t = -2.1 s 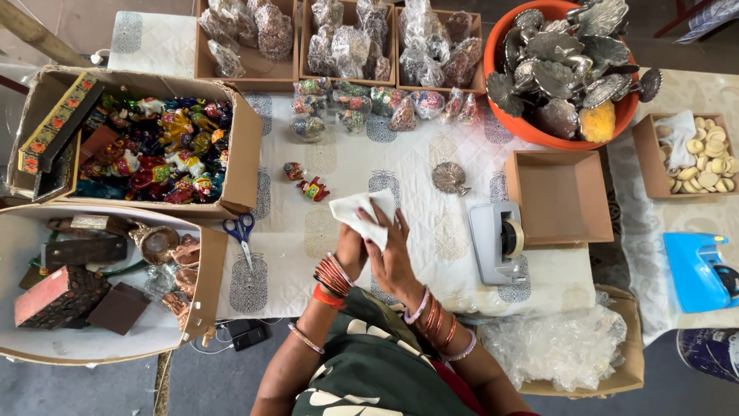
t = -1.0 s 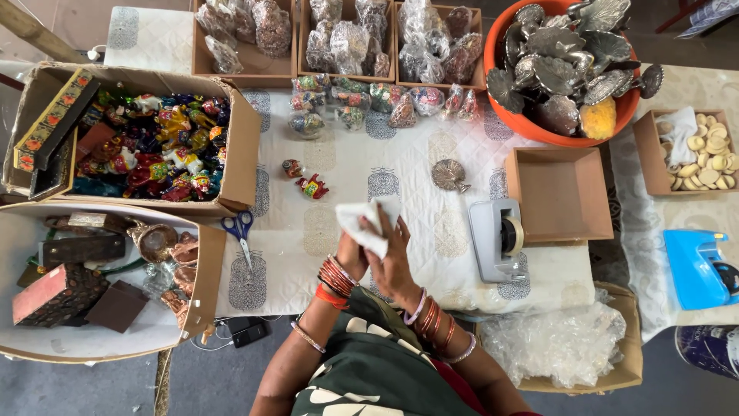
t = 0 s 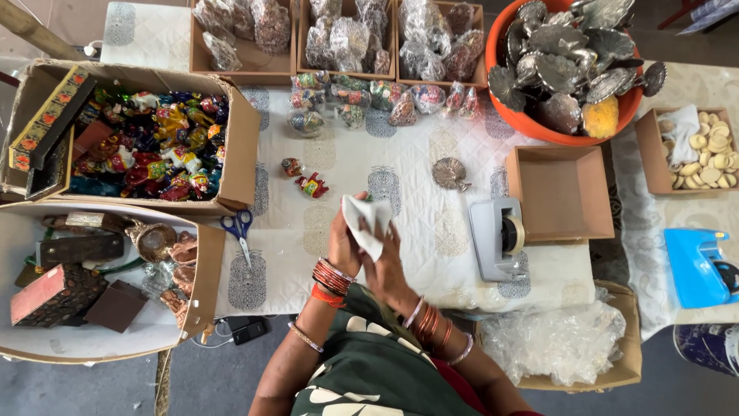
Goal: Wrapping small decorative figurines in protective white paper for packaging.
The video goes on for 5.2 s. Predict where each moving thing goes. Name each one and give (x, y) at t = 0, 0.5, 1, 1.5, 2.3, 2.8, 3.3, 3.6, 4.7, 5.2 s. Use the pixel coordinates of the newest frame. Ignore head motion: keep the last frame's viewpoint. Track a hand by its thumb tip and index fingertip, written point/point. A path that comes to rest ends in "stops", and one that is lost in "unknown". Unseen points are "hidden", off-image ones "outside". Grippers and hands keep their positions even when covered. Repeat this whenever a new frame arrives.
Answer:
white wiping cloth: (366, 223) (390, 204) (399, 236) stops
green and red elephant figurine: hidden (383, 231) (378, 225) (325, 244) (334, 245) stops
left hand: (343, 204)/(364, 198) (359, 210)/(385, 211) (360, 217)/(374, 210) (312, 245)/(308, 232) (297, 247)/(294, 243) (296, 247)/(295, 244) (290, 247)/(288, 244) (291, 243)/(289, 241) (289, 245)/(286, 243) (289, 249)/(287, 245)
right hand: (361, 249)/(362, 222) (399, 224)/(394, 236) (384, 259)/(388, 240) (441, 305)/(444, 298) (510, 347)/(510, 345) (488, 358)/(487, 357) (517, 372)/(511, 375) (555, 373)/(545, 368) (489, 337)/(492, 324) (499, 353)/(513, 347)

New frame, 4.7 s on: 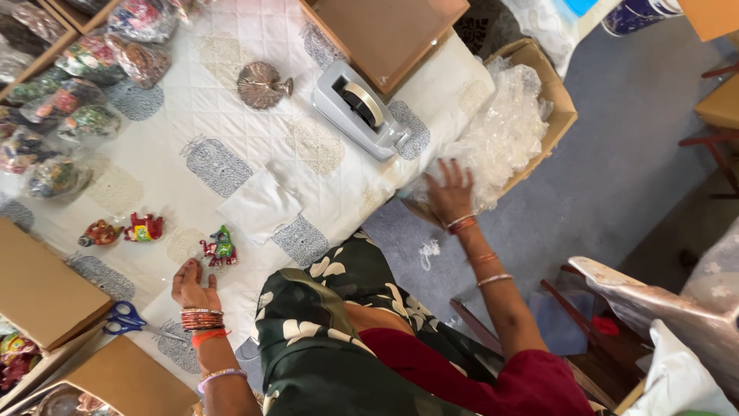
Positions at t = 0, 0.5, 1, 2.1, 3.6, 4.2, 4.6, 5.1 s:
clear plastic wrapper: hidden hidden (458, 178) (328, 192) (221, 241) (225, 297) (229, 274) (242, 265)
left hand: (192, 266)/(188, 265) (197, 268)/(192, 265) (196, 268)/(192, 265) (319, 225)/(301, 192) (140, 266)/(163, 239) (98, 294)/(153, 261) (213, 272)/(228, 263) (221, 296)/(215, 279)
right hand: (430, 189)/(426, 175) (450, 188)/(459, 172) (443, 192)/(447, 180) (365, 150)/(347, 156) (257, 176)/(256, 157) (234, 250)/(205, 231) (223, 241)/(203, 252) (254, 222)/(240, 220)

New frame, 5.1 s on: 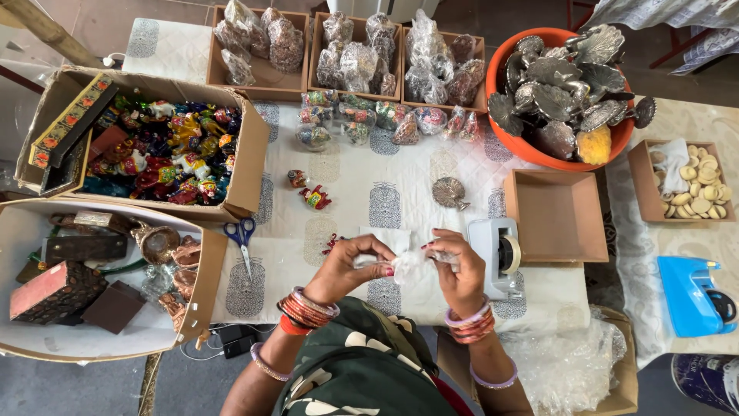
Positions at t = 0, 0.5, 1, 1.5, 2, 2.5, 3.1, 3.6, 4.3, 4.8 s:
clear plastic wrapper: (412, 268) (407, 269) (396, 283) (393, 285) (388, 297) (387, 284) (387, 273) stops
left hand: (391, 272)/(393, 261) (390, 278)/(395, 265) (394, 259)/(395, 266) (398, 271)/(396, 265) (391, 262)/(382, 274) (369, 250)/(368, 259) (386, 253)/(379, 259) (376, 251)/(372, 254) (384, 268)/(392, 256) (386, 271)/(393, 260)
right hand: (434, 253)/(437, 244) (415, 284)/(423, 268) (424, 270)/(421, 249) (410, 282)/(410, 277) (407, 287)/(413, 284) (427, 271)/(430, 268) (441, 251)/(423, 237) (420, 261)/(427, 252) (404, 274)/(417, 258) (404, 273)/(404, 258)

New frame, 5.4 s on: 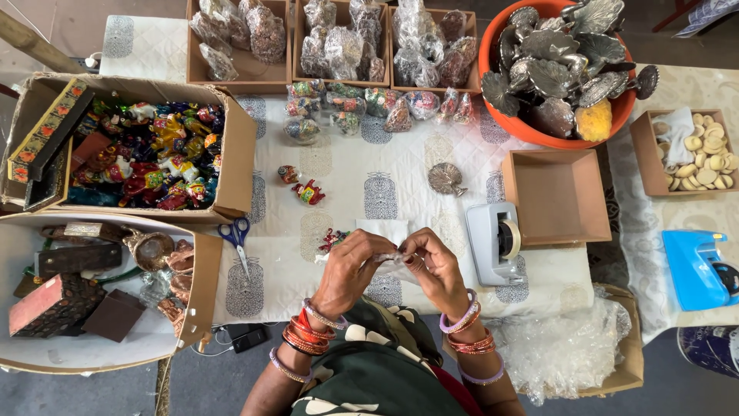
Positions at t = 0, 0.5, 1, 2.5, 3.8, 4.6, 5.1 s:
clear plastic wrapper: (391, 266) (397, 261) (397, 245) (392, 254) (386, 259) (378, 258) (380, 261)
left hand: (380, 261)/(390, 247) (387, 262)/(398, 237) (380, 249)/(383, 233) (400, 258)/(391, 250) (398, 255)/(391, 256) (387, 255)/(381, 254) (384, 251)/(385, 251)
right hand: (403, 260)/(407, 255) (414, 250)/(416, 249) (429, 238)/(430, 232) (430, 239)/(429, 232) (466, 311)/(468, 305) (467, 301)/(469, 297) (481, 306)/(481, 299)

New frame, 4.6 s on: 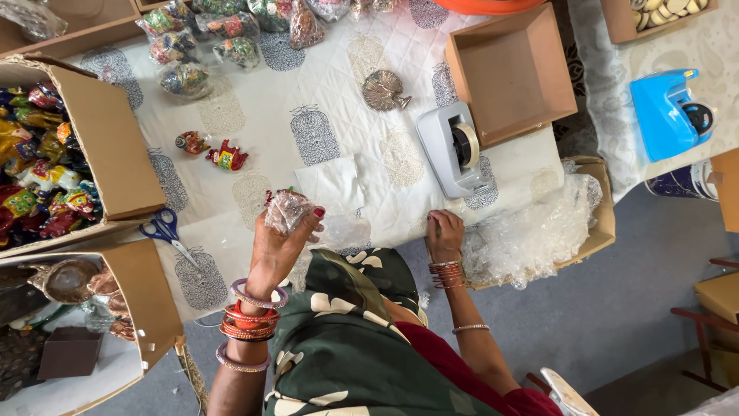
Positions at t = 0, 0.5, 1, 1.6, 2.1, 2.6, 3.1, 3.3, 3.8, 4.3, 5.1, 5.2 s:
clear plastic wrapper: (309, 220) (314, 221) (313, 213) (313, 207) (306, 204) (309, 193) (312, 204) (304, 199) (307, 234) (297, 207) (305, 197) (304, 195)
left hand: (319, 214)/(313, 214) (316, 209)/(318, 207) (293, 198)/(298, 194) (285, 197)/(293, 192) (270, 190)/(276, 191) (265, 189)/(276, 189) (303, 220)/(289, 205) (284, 221)/(273, 209) (210, 226)/(270, 227) (277, 200)/(279, 192) (296, 187)/(275, 192) (287, 187)/(269, 187)
right hand: (431, 217)/(432, 212) (445, 221)/(444, 212) (353, 210)/(345, 204) (353, 172)/(351, 150) (352, 176)/(352, 140) (355, 179)/(354, 151) (344, 187)/(350, 152) (336, 200)/(339, 154) (327, 210)/(333, 154) (330, 224)/(330, 160) (335, 215)/(329, 203) (339, 207)/(340, 199)

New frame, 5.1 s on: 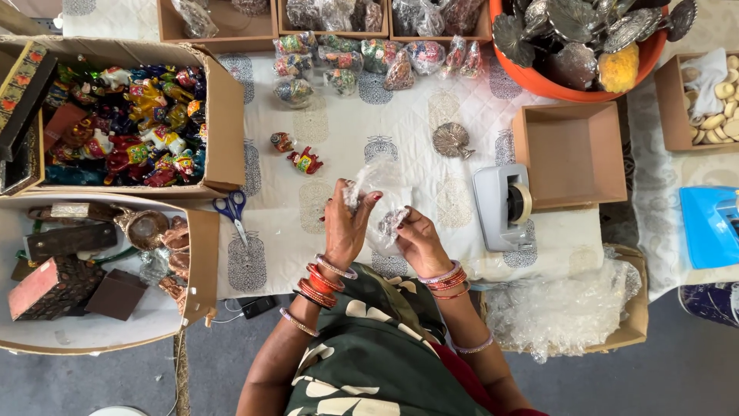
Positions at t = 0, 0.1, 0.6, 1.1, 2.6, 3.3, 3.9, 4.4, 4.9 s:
green and red elephant figurine: (335, 211) (335, 211) (335, 211) (335, 211) (367, 196) (372, 209) (373, 215) (373, 224) (374, 222)
clear plastic wrapper: (380, 206) (380, 204) (374, 204) (378, 210) (354, 211) (357, 217) (361, 224) (366, 221) (368, 219)
left hand: (379, 194)/(360, 194) (371, 192)/(355, 188) (371, 188)/(357, 192) (320, 189)/(313, 190) (347, 204)/(370, 192) (361, 212)/(373, 198) (370, 226)/(375, 214) (330, 210)/(374, 213) (363, 228)/(366, 219)
right hand: (399, 229)/(395, 218) (405, 223)/(407, 216) (406, 219)/(398, 198) (407, 182)/(404, 186) (401, 193)/(398, 191) (381, 218)/(393, 189) (370, 213)/(382, 176) (374, 209)/(392, 171) (381, 205)/(388, 169)

